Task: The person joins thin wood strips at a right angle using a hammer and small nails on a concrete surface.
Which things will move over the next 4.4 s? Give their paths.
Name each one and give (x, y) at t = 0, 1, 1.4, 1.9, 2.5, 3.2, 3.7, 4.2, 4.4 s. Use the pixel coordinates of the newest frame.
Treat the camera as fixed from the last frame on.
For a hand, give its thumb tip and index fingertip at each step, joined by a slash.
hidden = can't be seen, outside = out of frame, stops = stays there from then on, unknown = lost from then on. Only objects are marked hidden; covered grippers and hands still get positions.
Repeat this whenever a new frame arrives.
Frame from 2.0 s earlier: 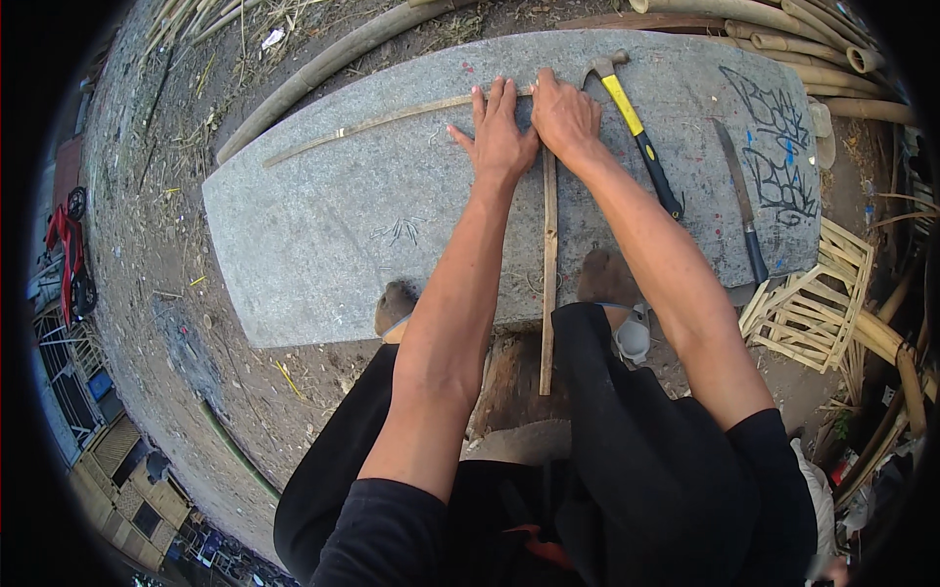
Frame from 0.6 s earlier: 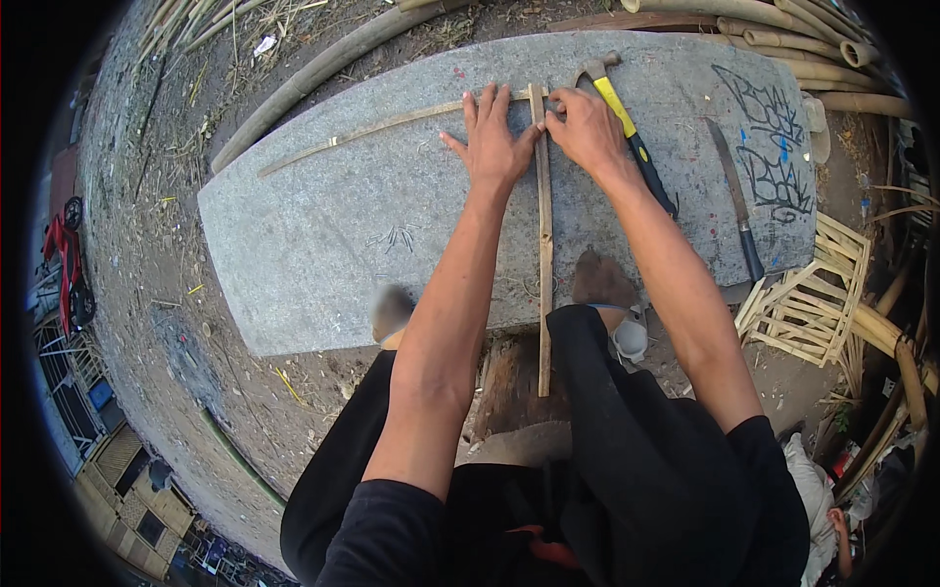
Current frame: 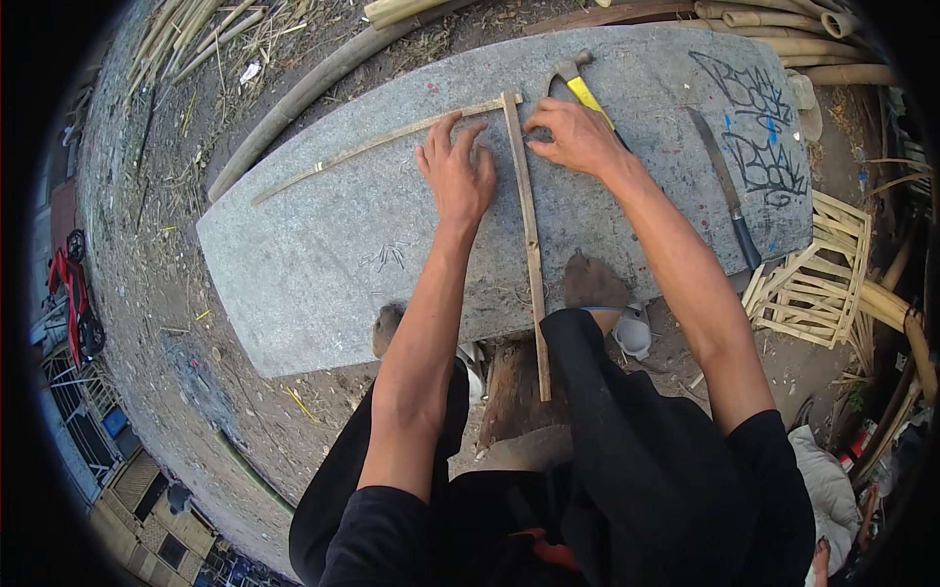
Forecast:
claw hammer with yellow and black handle: (599, 113) (599, 113) (599, 113) (604, 119) (609, 128) (610, 149) stops
small nail: hidden (546, 129) (519, 126) (482, 89) (501, 93) (497, 93) (499, 94) (501, 100) hidden
left hand: (481, 148)/(481, 123) (489, 151)/(485, 130) (520, 126)/(516, 120) (485, 93)/(481, 96) (499, 94)/(488, 94) (497, 95)/(490, 97) (502, 96)/(493, 96) (502, 104)/(491, 100) (502, 107)/(492, 101)
right hand: (534, 142)/(529, 125) (548, 139)/(549, 130) (526, 133)/(526, 125) (583, 133)/(601, 104) (604, 150)/(616, 131) (603, 165)/(608, 156) (603, 167)/(607, 157) stops

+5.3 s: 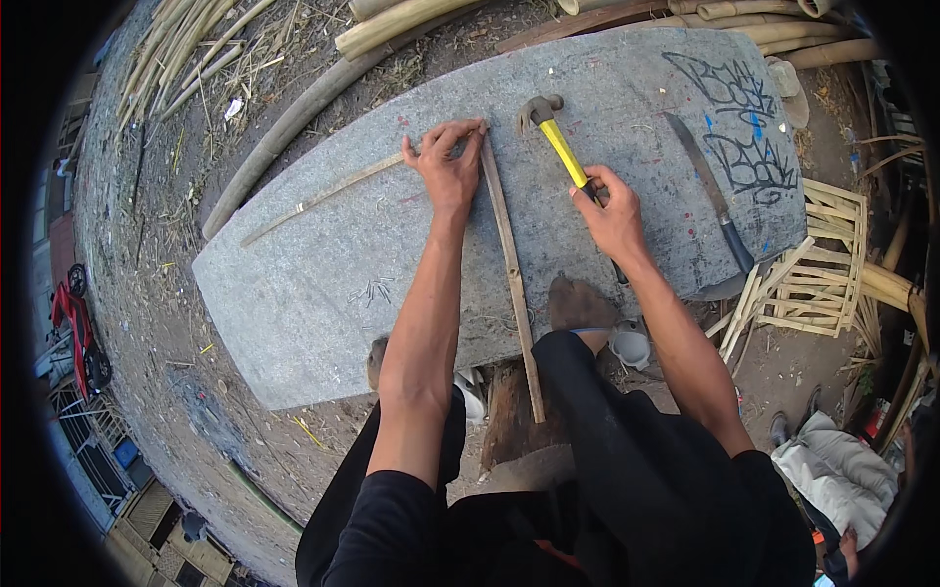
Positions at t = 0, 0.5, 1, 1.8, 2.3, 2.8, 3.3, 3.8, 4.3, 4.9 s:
claw hammer with yellow and black handle: (576, 173) (554, 195) (559, 206) (567, 199) (547, 162) (539, 168) (540, 151) (540, 160) (538, 156) (550, 167)
left hand: (482, 134)/(477, 122) (481, 133)/(475, 123) (482, 133)/(475, 124) (479, 130)/(472, 125) (480, 129)/(472, 125) (481, 130)/(474, 126) (479, 128)/(473, 124) (481, 126)/(437, 113) (483, 125)/(435, 107) (480, 128)/(470, 118)
right hand: (573, 191)/(580, 180) (556, 216)/(555, 207) (559, 223)/(556, 215) (560, 229)/(568, 219) (551, 189)/(556, 170) (546, 188)/(552, 168) (542, 176)/(549, 155) (540, 181)/(547, 164) (539, 176)/(547, 159) (551, 188)/(559, 177)

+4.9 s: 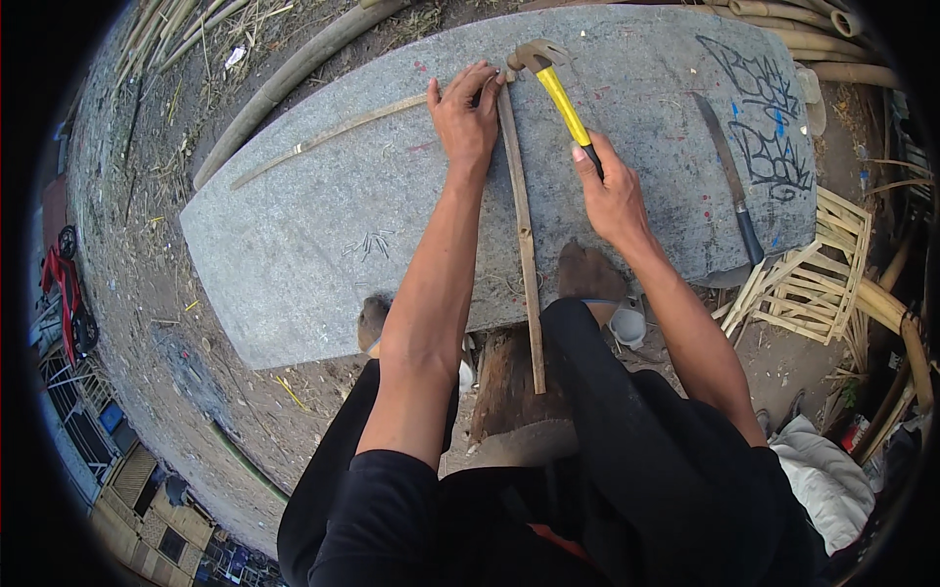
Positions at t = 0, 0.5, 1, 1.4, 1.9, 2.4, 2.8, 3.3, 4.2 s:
claw hammer with yellow and black handle: (576, 128) (563, 129) (567, 128) (570, 128) (592, 137) (616, 137) (573, 126) (567, 122) (582, 111)
right hand: (576, 149)/(582, 140) (565, 150)/(571, 138) (568, 149)/(573, 138) (571, 151)/(576, 141) (592, 162)/(600, 147) (607, 163)/(612, 151) (569, 150)/(577, 139) (568, 144)/(577, 127) (571, 138)/(577, 126)

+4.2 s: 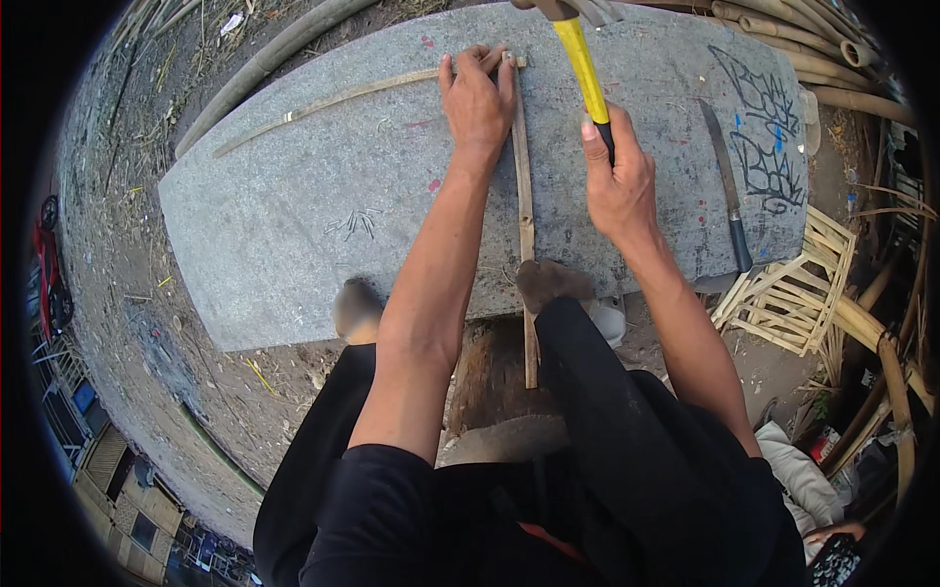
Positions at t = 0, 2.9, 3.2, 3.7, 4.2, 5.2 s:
claw hammer with yellow and black handle: (595, 103) (606, 147) (604, 151) stops
left hand: (513, 61)/(488, 52) (484, 79)/(475, 65) (485, 79)/(473, 67) (488, 79)/(475, 71) (486, 79)/(471, 67) (479, 80)/(484, 74)
right hand: (582, 129)/(587, 117) (602, 169)/(598, 171) (599, 172)/(595, 177) (599, 173)/(593, 173) (596, 175)/(589, 177) (593, 180)/(589, 181)

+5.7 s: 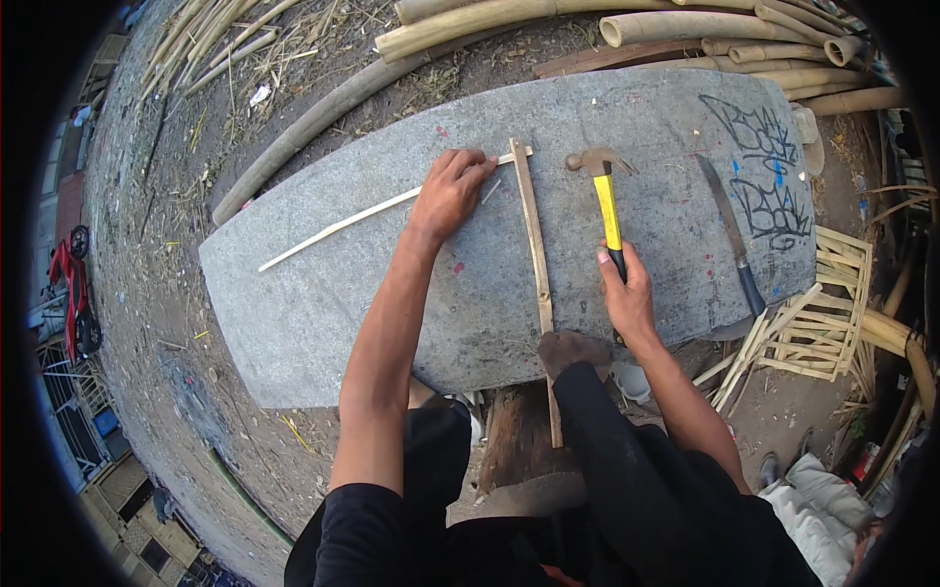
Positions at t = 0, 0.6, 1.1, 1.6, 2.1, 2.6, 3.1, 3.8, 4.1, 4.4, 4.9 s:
thin pale bamboo strip: (389, 203) (392, 215) (391, 218) (373, 186) (385, 186) (385, 189) (385, 192) (382, 192) stops
left hand: (482, 180)/(494, 163) (478, 187)/(496, 168) (472, 186)/(499, 171) (466, 168)/(487, 153) (475, 163)/(485, 151) (481, 165)/(486, 149) (478, 165)/(486, 150) (480, 166)/(482, 149) (482, 171)/(479, 149) (464, 174)/(460, 154) (452, 174)/(455, 159)

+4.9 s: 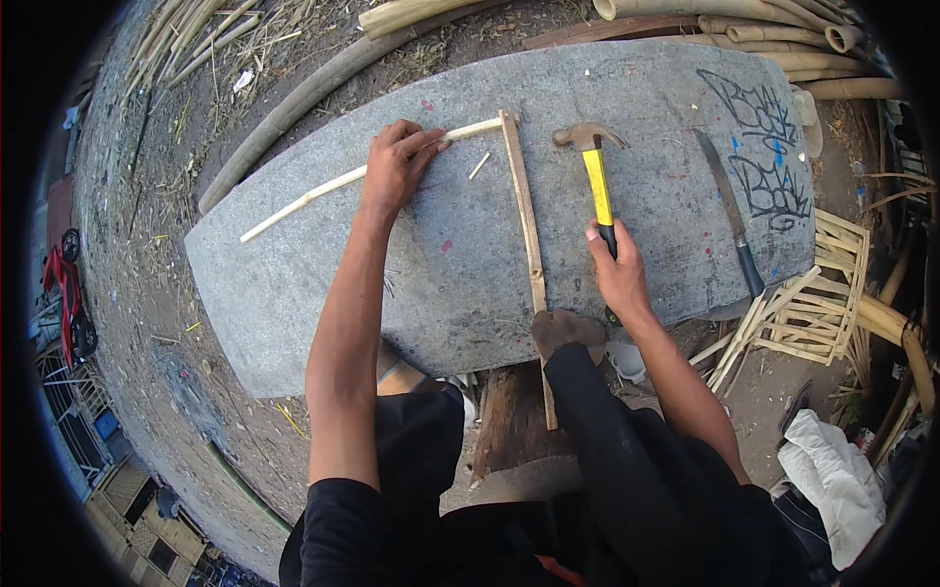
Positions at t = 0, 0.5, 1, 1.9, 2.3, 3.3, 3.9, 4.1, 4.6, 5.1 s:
claw hammer with yellow and black handle: (602, 205) (602, 207) (606, 206) (607, 206) (607, 205) (589, 168) (575, 163) (571, 144) (575, 119) (589, 150)
left hand: (439, 148)/(442, 133) (442, 148)/(444, 133) (442, 147)/(442, 131) (444, 144)/(442, 129) (447, 144)/(440, 126) (527, 163)/(490, 98) (530, 157)/(465, 89) unknown
right hand: (589, 232)/(592, 234) (588, 233)/(592, 236) (587, 234)/(592, 237) (587, 239)/(593, 236) (593, 229)/(593, 237) (587, 194)/(594, 189) (578, 189)/(588, 183) (576, 175)/(586, 168) (582, 157)/(592, 143) (595, 176)/(603, 159)

